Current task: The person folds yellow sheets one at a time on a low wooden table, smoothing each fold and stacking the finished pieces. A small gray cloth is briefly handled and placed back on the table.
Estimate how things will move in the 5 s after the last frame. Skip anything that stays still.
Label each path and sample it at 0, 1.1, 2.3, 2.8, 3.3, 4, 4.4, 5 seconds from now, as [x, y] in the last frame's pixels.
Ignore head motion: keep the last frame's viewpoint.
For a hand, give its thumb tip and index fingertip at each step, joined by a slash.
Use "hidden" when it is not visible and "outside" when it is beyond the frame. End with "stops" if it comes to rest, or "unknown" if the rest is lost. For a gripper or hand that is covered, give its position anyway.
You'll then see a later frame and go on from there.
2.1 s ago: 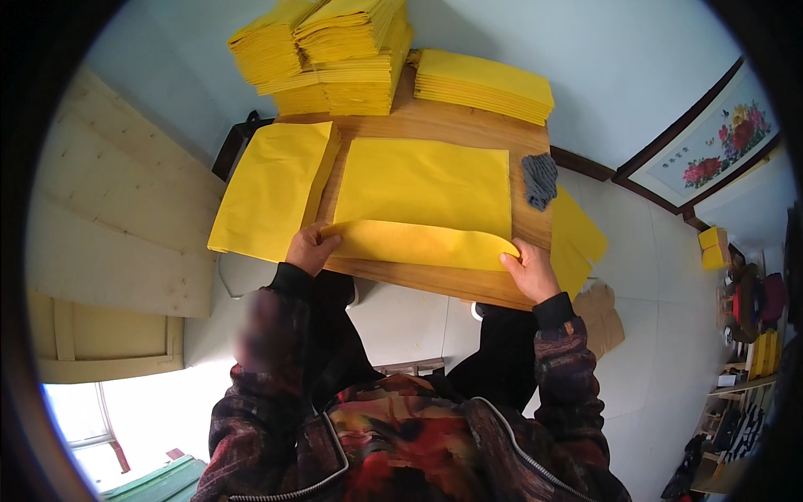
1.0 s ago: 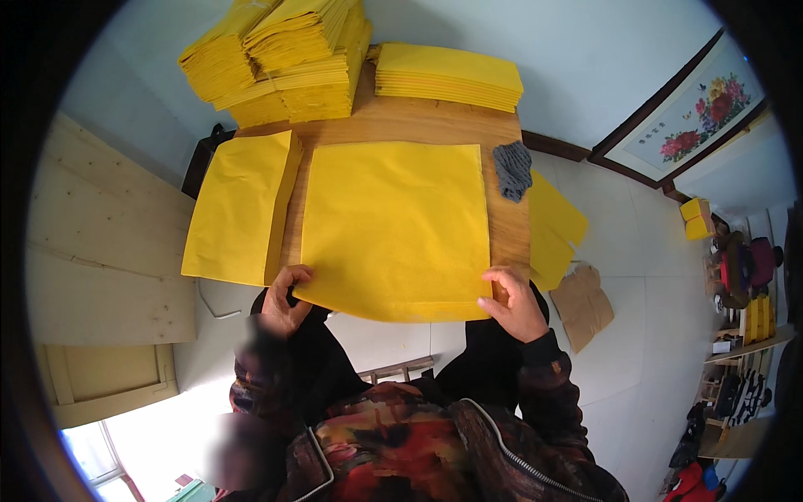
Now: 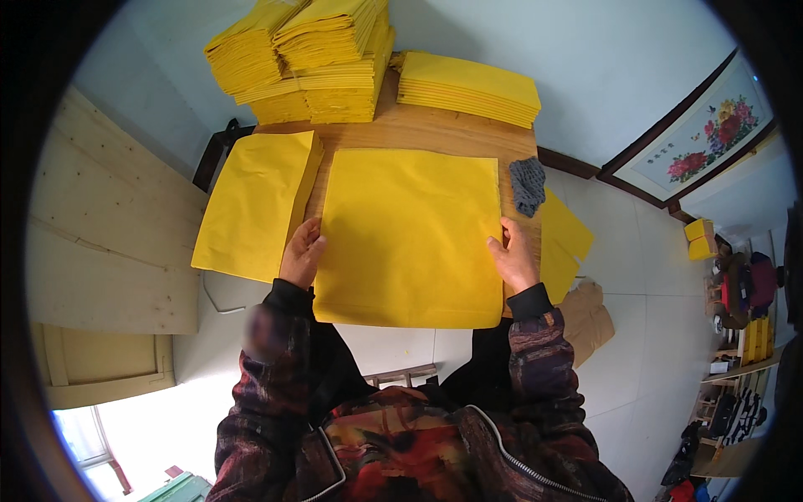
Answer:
left hand: [322, 238]/[318, 219] [331, 214]/[321, 210] [323, 213]/[318, 209] [325, 211]/[319, 208] [325, 215]/[320, 210] [334, 214]/[320, 210] stops
right hand: [489, 239]/[503, 220] [492, 243]/[501, 224] [490, 243]/[500, 225] [490, 243]/[500, 223] [466, 236]/[473, 212] [405, 257]/[401, 237] [389, 261]/[384, 240] [378, 266]/[370, 243]

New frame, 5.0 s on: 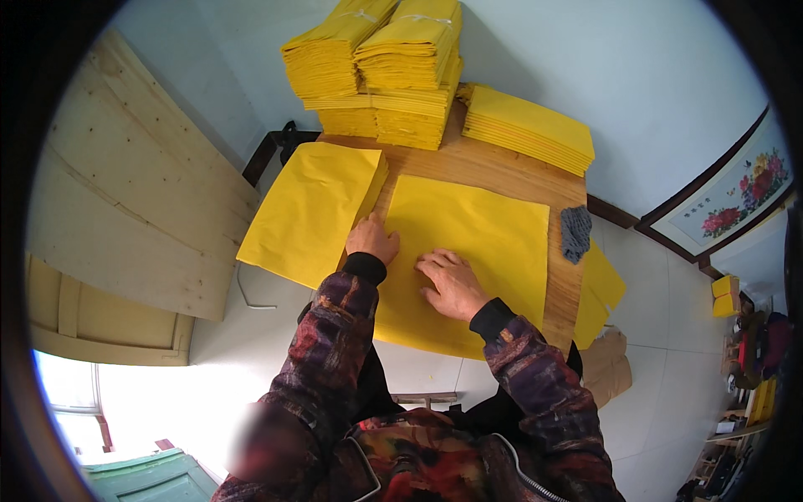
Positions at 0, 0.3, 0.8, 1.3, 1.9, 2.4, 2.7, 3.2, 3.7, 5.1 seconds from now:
left hand: [392, 232]/[376, 228] [391, 233]/[376, 228] [391, 234]/[376, 227] [394, 235]/[375, 223] [393, 233]/[377, 215] [393, 229]/[376, 212] [394, 230]/[376, 212] [395, 228]/[375, 220] [404, 209]/[383, 200] [367, 288]/[361, 260]
right hand: [426, 291]/[422, 268] [427, 291]/[421, 272] [424, 293]/[417, 273] [424, 289]/[417, 270] [456, 263]/[458, 246] [536, 295]/[539, 281] [537, 295]/[541, 279] [483, 357]/[478, 323] [487, 346]/[489, 308] [533, 333]/[544, 312]

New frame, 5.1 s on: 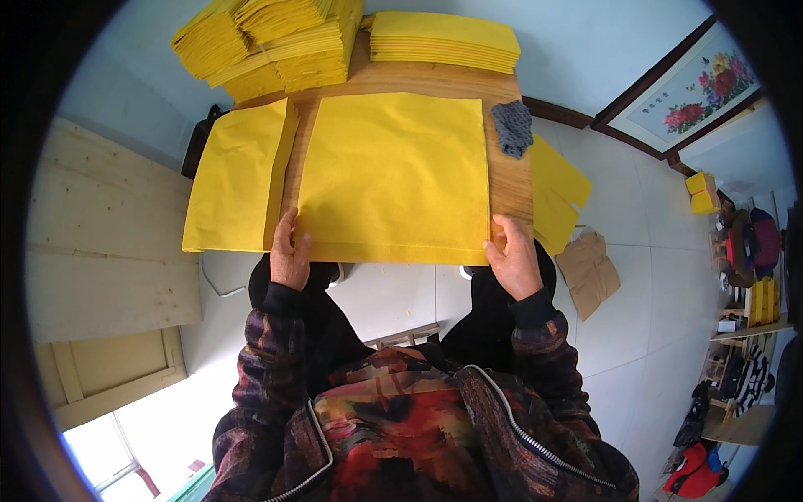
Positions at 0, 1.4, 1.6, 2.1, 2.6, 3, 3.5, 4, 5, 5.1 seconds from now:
left hand: [306, 236]/[294, 211] [320, 250]/[301, 212] [313, 248]/[298, 212] [305, 250]/[296, 212] [329, 270]/[324, 227] [309, 255]/[317, 235] [303, 227]/[301, 217] [304, 207]/[293, 213] [307, 202]/[297, 203] [307, 202]/[297, 202]
right hand: [489, 241]/[496, 217] [489, 231]/[497, 208] [491, 232]/[497, 211] [494, 229]/[495, 209] [473, 258]/[477, 220] [471, 263]/[465, 228] [489, 227]/[492, 223] [479, 191]/[488, 196] stops

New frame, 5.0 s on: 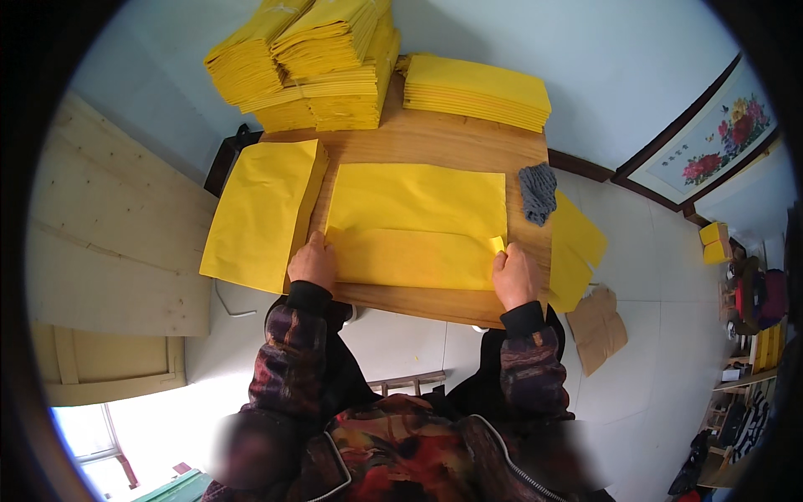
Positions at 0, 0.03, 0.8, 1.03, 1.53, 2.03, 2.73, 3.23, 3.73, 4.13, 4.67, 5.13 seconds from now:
left hand: [329, 246]/[319, 245] [329, 246]/[319, 245] [334, 243]/[321, 240] [335, 243]/[322, 240] [332, 242]/[321, 238] [448, 284]/[443, 248] [364, 274]/[350, 237] [368, 274]/[351, 237] [367, 273]/[352, 236] [371, 271]/[354, 235] [373, 281]/[355, 237] [345, 276]/[351, 241]
right hand: [499, 253]/[507, 258] [499, 253]/[507, 258] [499, 255]/[510, 257] [502, 256]/[509, 248] [438, 276]/[456, 242] [446, 283]/[471, 243] [366, 274]/[388, 235] [449, 300]/[479, 262] [444, 327]/[478, 284] [381, 337]/[397, 287] [450, 335]/[464, 306] [407, 350]/[406, 327]

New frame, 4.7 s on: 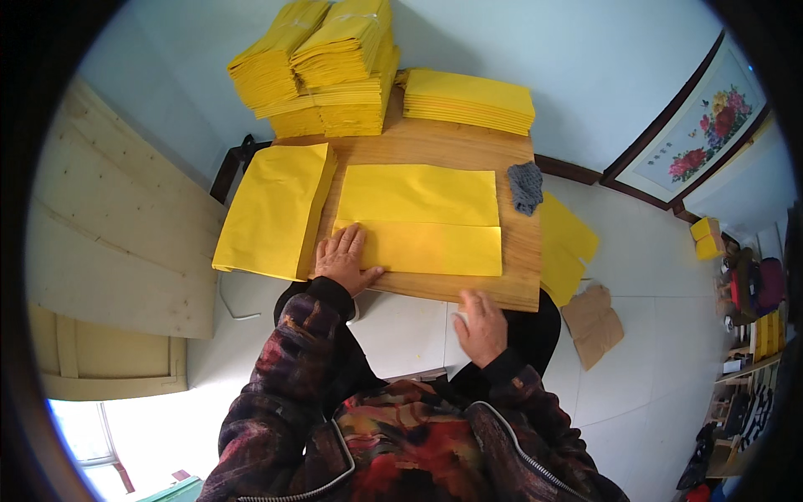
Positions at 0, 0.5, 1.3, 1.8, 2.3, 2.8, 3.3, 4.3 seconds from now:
yellow paper sheet: [419, 221] [418, 219] [415, 237] [419, 235] [419, 250] [416, 252] [417, 263] [423, 268]
left hand: [378, 271]/[361, 232] [352, 267]/[357, 234] [435, 334]/[433, 305] [397, 294]/[394, 257] [369, 305]/[378, 272] [342, 288]/[351, 275] [340, 299]/[346, 285] [339, 290]/[343, 279]
right hand: [451, 318]/[463, 290] [411, 334]/[410, 313] [447, 292]/[442, 291] [471, 204]/[468, 201] [461, 311]/[470, 278] [493, 313]/[482, 280] [501, 309]/[490, 291] [504, 305]/[498, 294]

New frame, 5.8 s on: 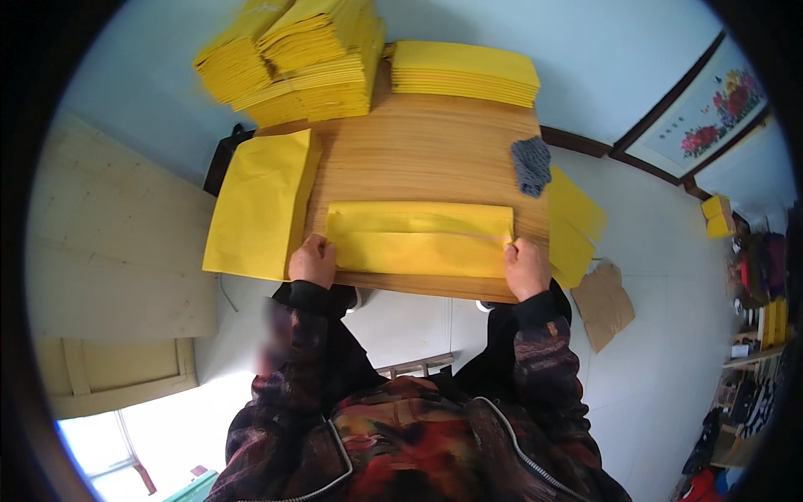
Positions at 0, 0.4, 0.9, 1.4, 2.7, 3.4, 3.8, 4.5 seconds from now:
right hand: [507, 245]/[513, 254] [510, 246]/[516, 254] [507, 247]/[514, 252] [508, 247]/[515, 253] [476, 253]/[483, 238] [394, 291]/[396, 248] [400, 280]/[404, 244] [488, 251]/[496, 235]

